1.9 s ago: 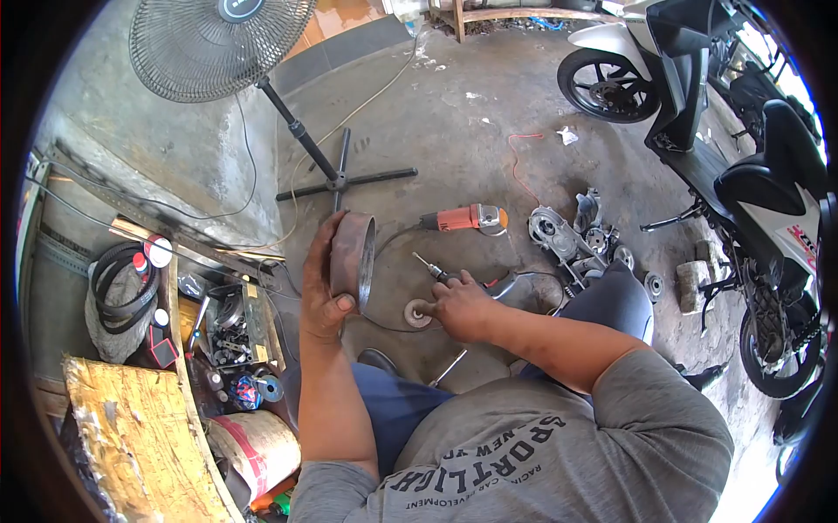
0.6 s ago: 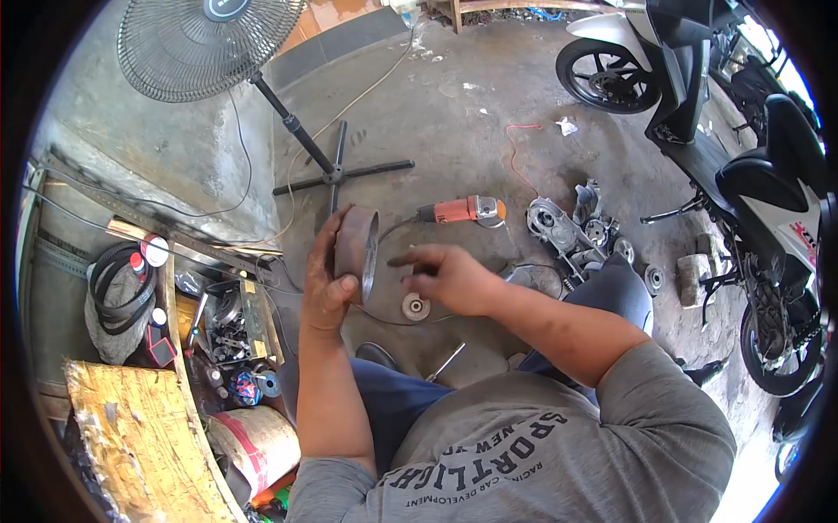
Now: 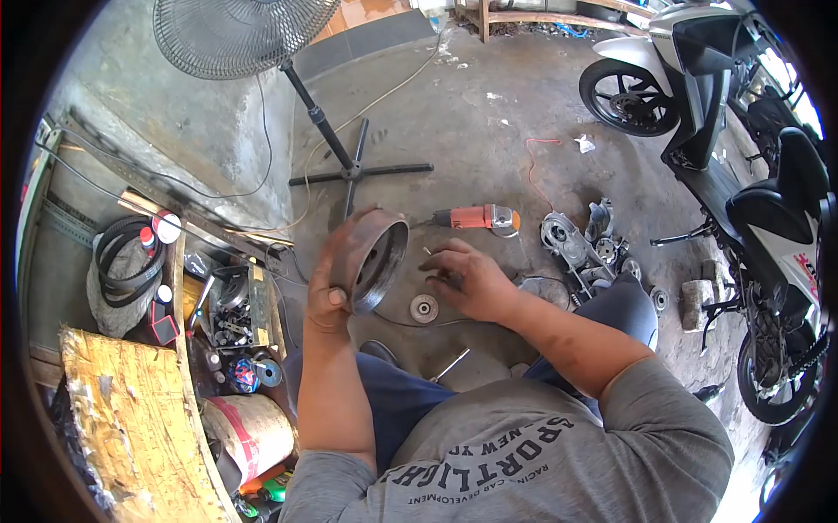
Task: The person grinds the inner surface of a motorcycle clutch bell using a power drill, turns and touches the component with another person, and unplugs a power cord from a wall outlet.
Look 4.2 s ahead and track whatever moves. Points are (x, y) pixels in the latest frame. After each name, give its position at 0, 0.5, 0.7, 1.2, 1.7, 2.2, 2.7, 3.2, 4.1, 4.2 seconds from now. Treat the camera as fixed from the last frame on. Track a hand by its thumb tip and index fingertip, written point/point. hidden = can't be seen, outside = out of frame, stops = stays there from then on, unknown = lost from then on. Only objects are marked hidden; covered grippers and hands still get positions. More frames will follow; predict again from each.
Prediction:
rusty metal clutch bell: (371, 260) (390, 255) (392, 254) (393, 251) (397, 257) (394, 258) (401, 261) (401, 263) (389, 255) (390, 254)
left hand: (346, 297)/(373, 210) (377, 293)/(387, 212) (384, 290)/(391, 212) (390, 283)/(392, 211) (379, 258)/(399, 218) (370, 232)/(395, 232) (380, 234)/(406, 239) (385, 235)/(411, 239) (390, 260)/(375, 214) (399, 267)/(376, 211)
right hand: (434, 286)/(440, 280) (420, 342)/(422, 327) (415, 362)/(417, 346) (446, 341)/(433, 325) (450, 279)/(443, 267) (442, 311)/(437, 304) (450, 293)/(443, 285) (450, 291)/(445, 285) (434, 342)/(429, 336) (435, 331)/(427, 319)

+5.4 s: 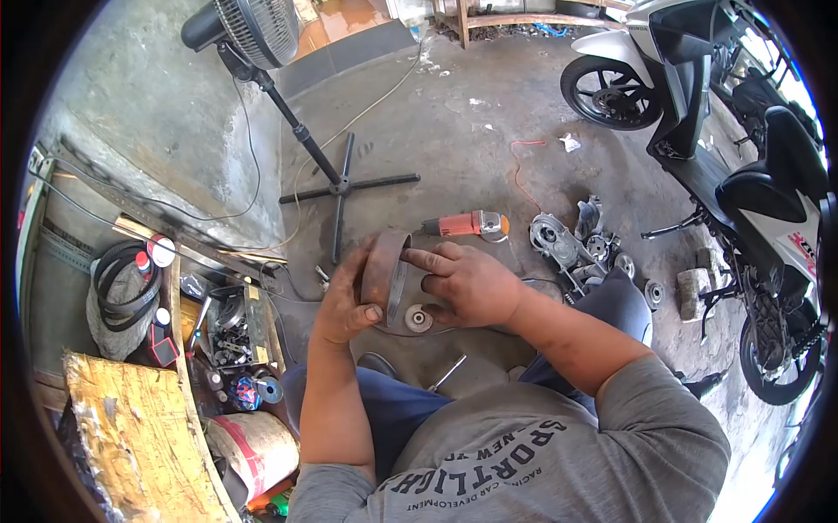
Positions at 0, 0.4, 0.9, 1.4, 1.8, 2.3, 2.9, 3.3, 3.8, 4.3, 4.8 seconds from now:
rusty metal clutch bell: (386, 275) (377, 275) (379, 278) (373, 278) (376, 269) (370, 264) (383, 275) (320, 253) (278, 268) (329, 260) (412, 254)
left hand: (384, 319)/(383, 232) (372, 324)/(378, 233) (370, 330)/(383, 233) (353, 330)/(381, 234) (356, 288)/(375, 231) (339, 245)/(372, 239) (356, 247)/(387, 248) (286, 249)/(342, 227) (248, 277)/(308, 226) (277, 258)/(332, 235) (416, 287)/(376, 229)
right hand: (433, 305)/(435, 287) (419, 342)/(422, 327) (421, 319)/(416, 301) (408, 346)/(382, 306) (398, 364)/(374, 318) (428, 304)/(402, 272) (445, 289)/(412, 261) (428, 267)/(427, 259) (440, 251)/(440, 247) (415, 299)/(400, 249) (443, 282)/(445, 268)

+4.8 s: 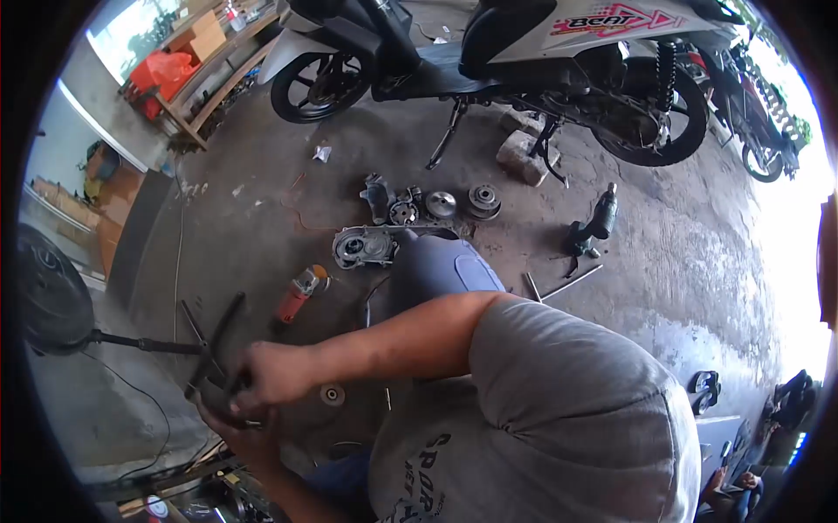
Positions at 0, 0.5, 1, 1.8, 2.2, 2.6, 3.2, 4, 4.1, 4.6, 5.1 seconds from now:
rusty metal clutch bell: (225, 396) (363, 189) hidden hidden hidden hidden hidden hidden hidden hidden hidden
left hand: (257, 407)/(202, 396) (253, 395)/(186, 372) outside (345, 499)/(321, 482) (233, 491)/(215, 476) (260, 492)/(243, 477) (265, 496)/(253, 497) (266, 504)/(247, 497) (268, 508)/(249, 502) outside outside
right hand: (246, 403)/(244, 389) (386, 219)/(388, 213) (495, 248)/(511, 249) (377, 187)/(375, 176) (352, 229)/(343, 203) (355, 243)/(346, 223) (372, 273)/(363, 257) (321, 299)/(310, 302) (271, 329)/(270, 317) unknown

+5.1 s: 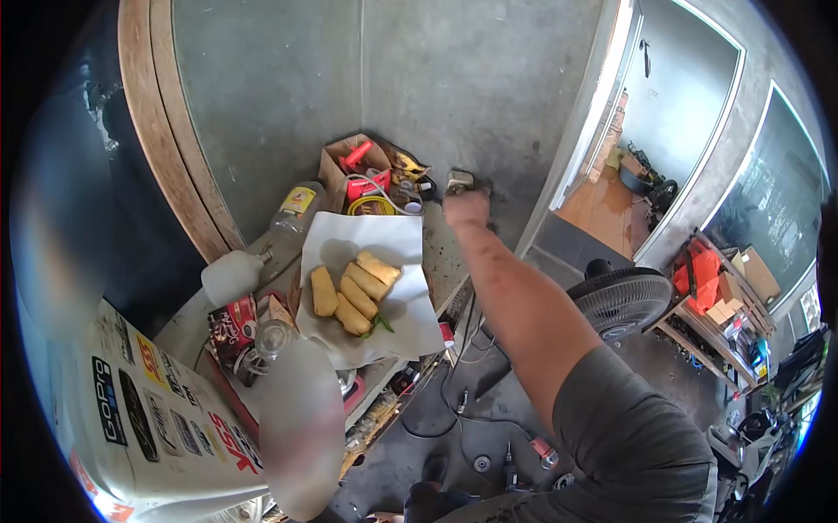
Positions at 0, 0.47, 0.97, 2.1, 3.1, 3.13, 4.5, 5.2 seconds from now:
drill power plug with black cord: (460, 188) (460, 192) (506, 364) (460, 454) stops
angle grinder power plug with black cord: (462, 403) (462, 403) (462, 403) (462, 403) (513, 261) (509, 244) (467, 199) hidden
left hand: (394, 497)/(382, 494) (399, 501)/(392, 503) (450, 473)/(426, 451) (437, 522)/(432, 514) (441, 489)/(426, 474) (437, 490)/(423, 476) outside/(426, 520) outside
right hand: (450, 194)/(470, 196) (451, 199)/(473, 203) (512, 381)/(506, 385) (453, 427)/(459, 427) (522, 279)/(513, 270) (519, 260)/(511, 253) (463, 283)/(477, 271) outside

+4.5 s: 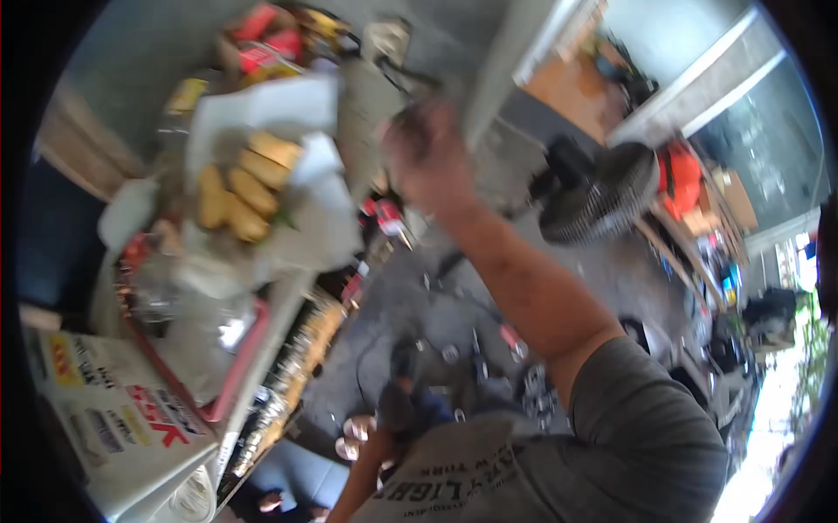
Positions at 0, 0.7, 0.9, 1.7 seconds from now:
left hand: (407, 444)/(396, 434) (444, 468)/(434, 468) (464, 432)/(451, 431) (472, 365)/(478, 353)
right hand: (387, 151)/(408, 133) (537, 475)/(533, 476) (525, 414)/(525, 412) (476, 373)/(478, 372)

